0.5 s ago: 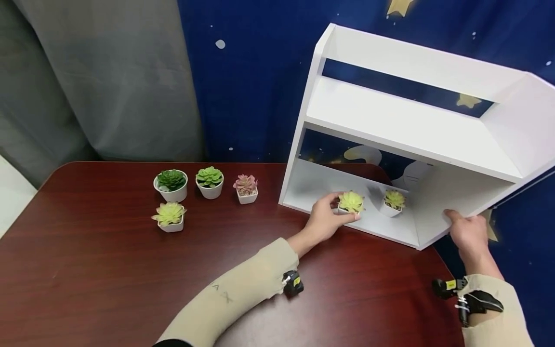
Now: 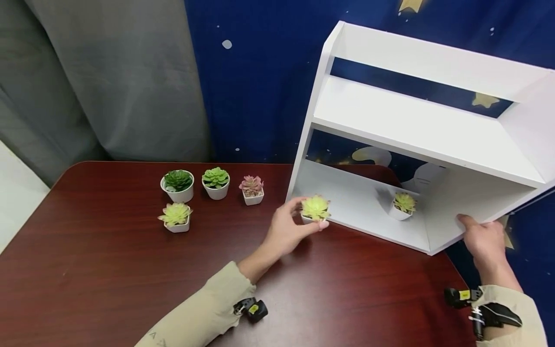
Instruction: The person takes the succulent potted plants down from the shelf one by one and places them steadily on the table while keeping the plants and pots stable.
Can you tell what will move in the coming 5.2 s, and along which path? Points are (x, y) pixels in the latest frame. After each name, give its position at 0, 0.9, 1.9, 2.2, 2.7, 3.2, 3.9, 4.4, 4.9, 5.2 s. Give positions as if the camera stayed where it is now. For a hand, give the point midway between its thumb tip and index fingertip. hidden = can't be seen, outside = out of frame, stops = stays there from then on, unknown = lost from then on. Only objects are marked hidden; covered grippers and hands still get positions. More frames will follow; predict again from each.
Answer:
yellow-green succulent in angular white pot: (316, 210) (235, 212) (218, 213) stops
left hand: (315, 212) (232, 211) (213, 213) (209, 224) (222, 242) (289, 245) (371, 222) (389, 212) (401, 209) (398, 206)

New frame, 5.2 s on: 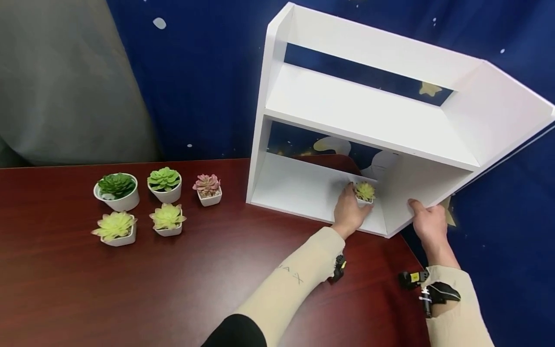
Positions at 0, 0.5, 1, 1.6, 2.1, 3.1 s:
small yellow-green succulent in white pot: (365, 194) (363, 197) (353, 203) (294, 220) (256, 220) (224, 219)
left hand: (358, 194) (356, 199) (347, 206) (290, 224) (251, 224) (215, 221)

